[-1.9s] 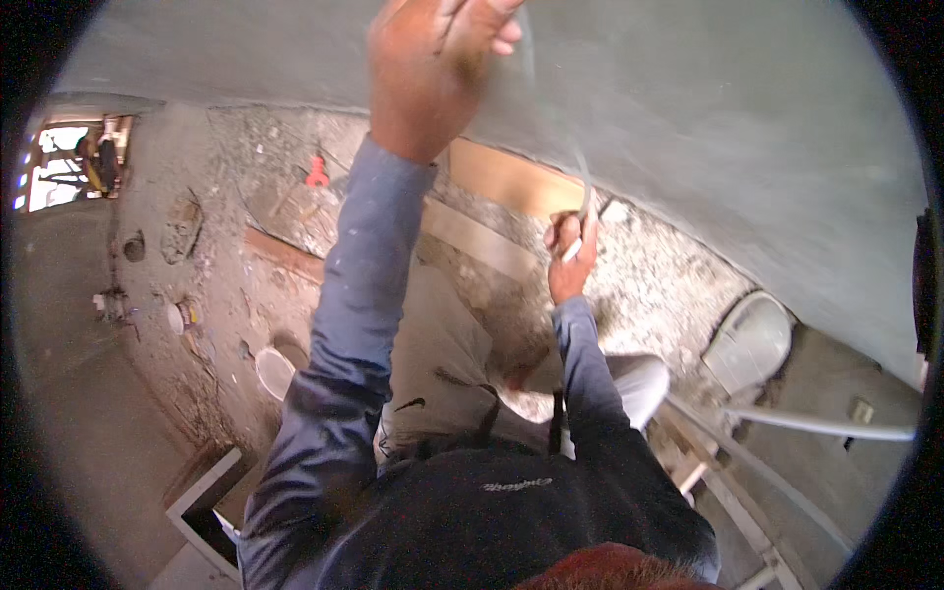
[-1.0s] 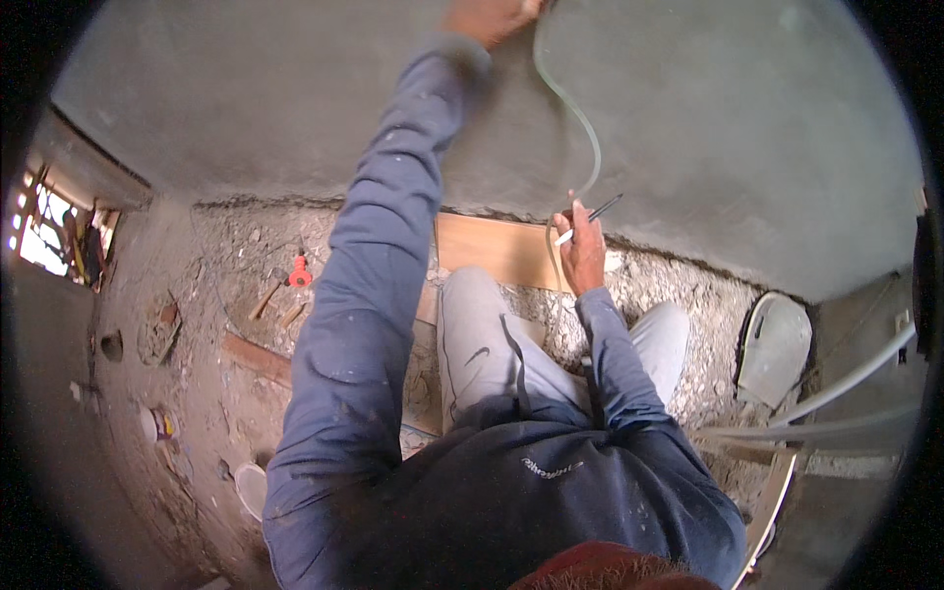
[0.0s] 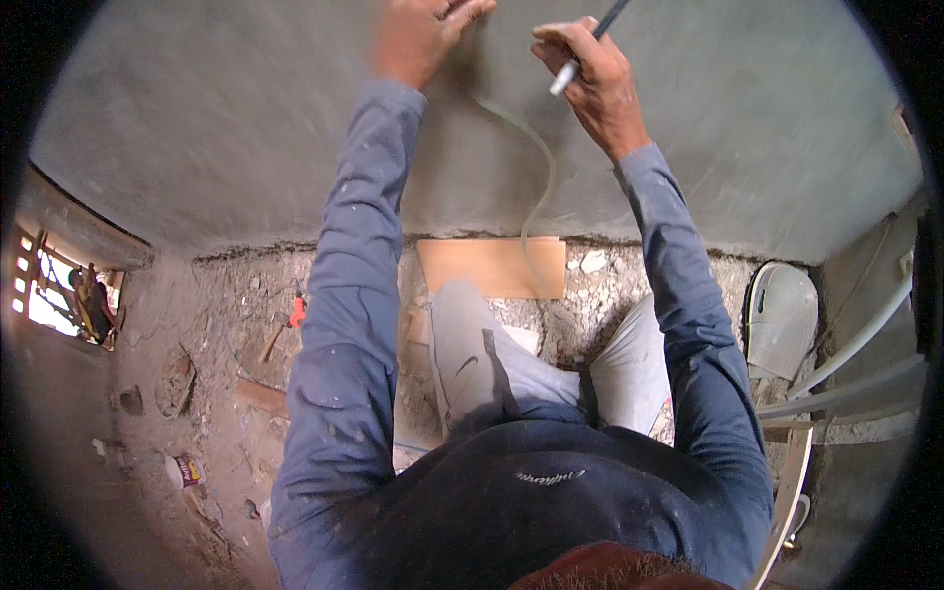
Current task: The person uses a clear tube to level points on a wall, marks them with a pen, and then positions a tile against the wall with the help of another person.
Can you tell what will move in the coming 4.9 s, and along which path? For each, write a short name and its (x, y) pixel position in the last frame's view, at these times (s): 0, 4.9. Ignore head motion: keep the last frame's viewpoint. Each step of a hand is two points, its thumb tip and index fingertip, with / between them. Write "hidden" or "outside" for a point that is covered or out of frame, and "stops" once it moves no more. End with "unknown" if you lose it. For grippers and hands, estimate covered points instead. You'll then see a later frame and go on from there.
clear flexible tube: (550, 165) (524, 189)
left hand: (482, 2)/outside (476, 127)/(463, 103)
right hand: (540, 53)/(546, 34) (585, 121)/(594, 81)

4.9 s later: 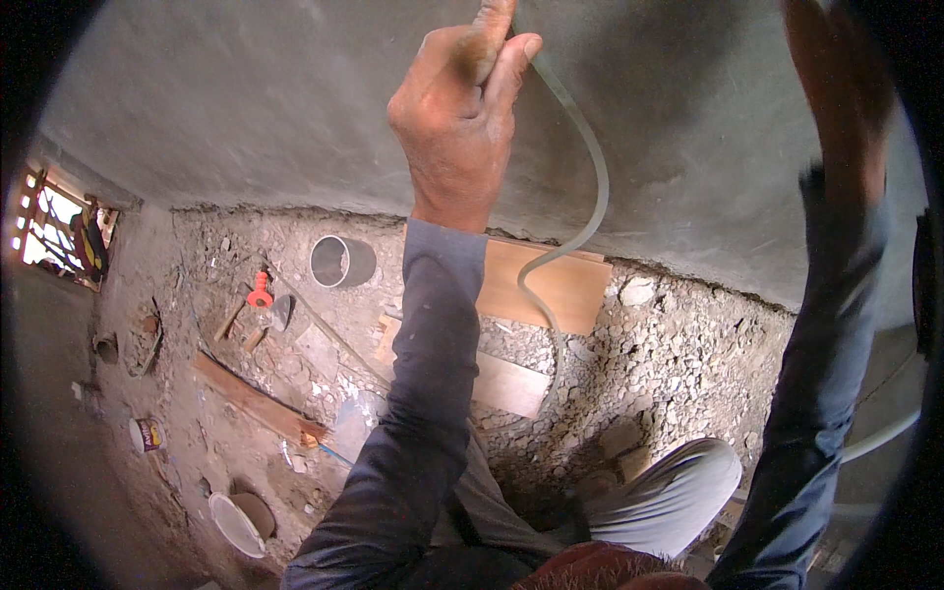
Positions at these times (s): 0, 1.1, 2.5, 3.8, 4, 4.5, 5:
clear flexible tube: (602, 192) (631, 195) (603, 223) (579, 225) (589, 222) (589, 230) (569, 245)
black pen with white cap: hidden (684, 344) (705, 340) (771, 255) (778, 127) (623, 40) (609, 42)
left hand: (521, 47)/outside (534, 48)/outside (545, 100)/(504, 24) (532, 140)/(508, 81) (534, 135)/(517, 79) (539, 134)/(509, 82) (540, 149)/(531, 107)
right hand: (797, 91)/(801, 22) (651, 373)/(656, 334) (668, 368)/(677, 331) (702, 260)/(721, 228) (698, 119)/(719, 84) outside outside

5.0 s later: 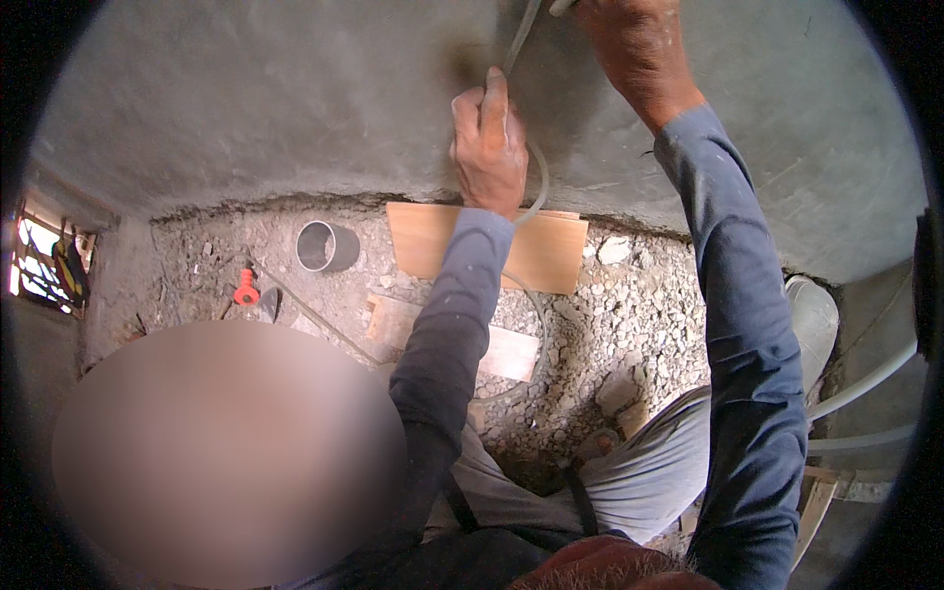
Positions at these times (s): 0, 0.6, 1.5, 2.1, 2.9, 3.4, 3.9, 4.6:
clear flexible tube: (544, 180) (568, 177) (578, 184) (575, 194) (579, 180) (579, 166) (599, 138) (526, 152)
black pen with white cap: (562, 6) hidden hidden hidden (633, 236) (626, 236) (649, 209) (551, 208)
left hand: (510, 110)/(500, 72) (501, 80)/(491, 66) (508, 80)/(508, 26) (503, 88)/(508, 4) (505, 90)/(527, 22) (509, 91)/(508, 27) (566, 86)/(547, 61) (534, 89)/(535, 23)
right hand: outside outside outside outside (606, 237)/(610, 206) (582, 223)/(595, 198) (604, 183)/(623, 164) (508, 207)/(527, 174)

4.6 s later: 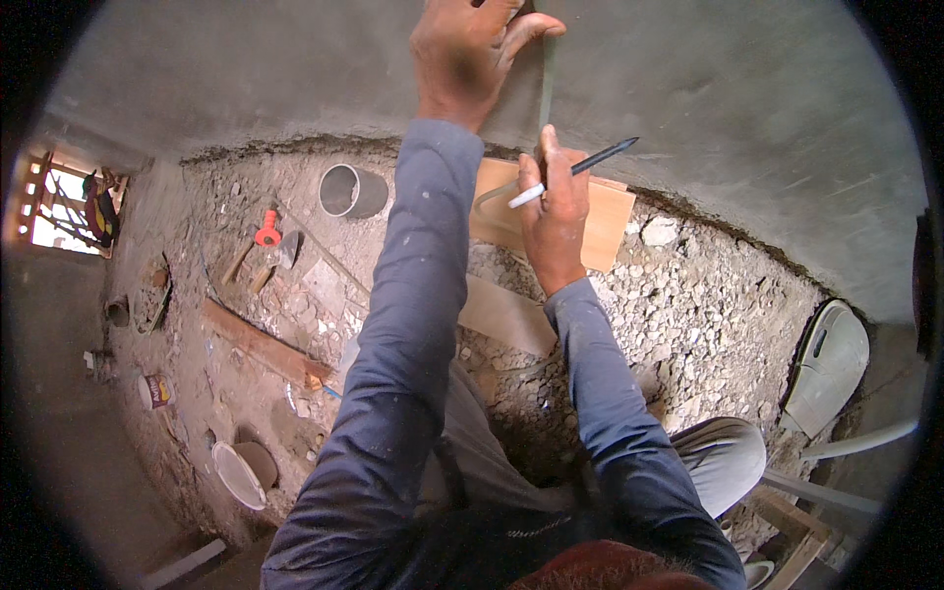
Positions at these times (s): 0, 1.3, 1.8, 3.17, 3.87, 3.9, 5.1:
clear flexible tube: (546, 100) (572, 108) (552, 106) (576, 162) (610, 125) (610, 125) (583, 89)
black pen with white cap: (575, 170) (594, 170) (581, 163) (648, 95) (668, 138) (666, 141) (601, 132)
left hand: (554, 27)/outside (589, 58)/outside (580, 59)/outside (583, 52)/outside (584, 62)/outside (578, 58)/outside (575, 59)/outside
right hand: (527, 166)/(548, 129) (544, 164)/(570, 129) (530, 157)/(558, 122) (579, 90)/(580, 59) (608, 178)/(625, 115) (610, 188)/(627, 118) (568, 142)/(570, 111)

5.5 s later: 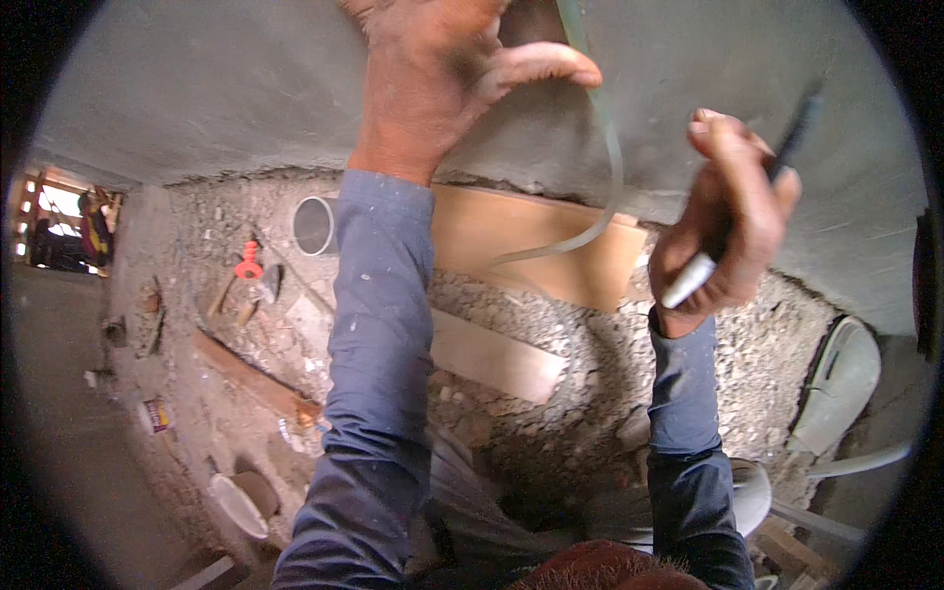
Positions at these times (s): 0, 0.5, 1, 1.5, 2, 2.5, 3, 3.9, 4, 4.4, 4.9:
clear flexible tube: (615, 170) (620, 174) (615, 188) (464, 282) (475, 268) (466, 268) (587, 231) (626, 227) (625, 224) (626, 215) (636, 218)
black pen with white cap: (755, 192) hidden hidden hidden hidden hidden hidden hidden hidden hidden (734, 123)
left hand: (603, 81)/outside (579, 73)/outside (535, 46)/outside (594, 62)/(569, 13) (579, 26)/outside (578, 45)/(552, 22) (578, 20)/(549, 7) (576, 2)/outside stops

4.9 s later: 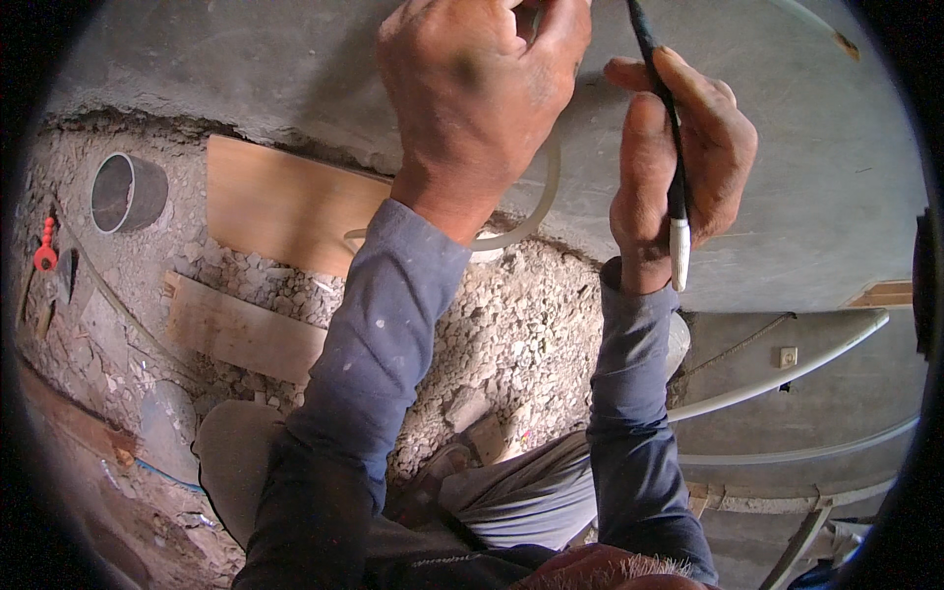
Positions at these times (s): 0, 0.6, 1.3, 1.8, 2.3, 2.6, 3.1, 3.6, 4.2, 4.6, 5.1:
clear flexible tube: (547, 199) (546, 197) (549, 197) (547, 197) (550, 198) (551, 229) (552, 235) (532, 272) (551, 249) (565, 241) (564, 238)
black pen with white cap: (671, 140) (654, 133) (648, 128) (647, 125) (637, 126) (627, 128) (628, 127) (630, 120) (634, 126) (641, 133) (643, 129)
left hand: outside outside outside outside outside outside outside outside/(562, 4) outside/(567, 6) outside outside
right hand: (629, 89)/(671, 57) (600, 70)/(637, 48) (595, 70)/(631, 47) (595, 69)/(634, 47) (605, 63)/(630, 36) (595, 54)/(619, 33) (594, 56)/(621, 37) (604, 82)/(619, 43) (613, 87)/(641, 48) (594, 77)/(641, 43) (590, 79)/(639, 43)

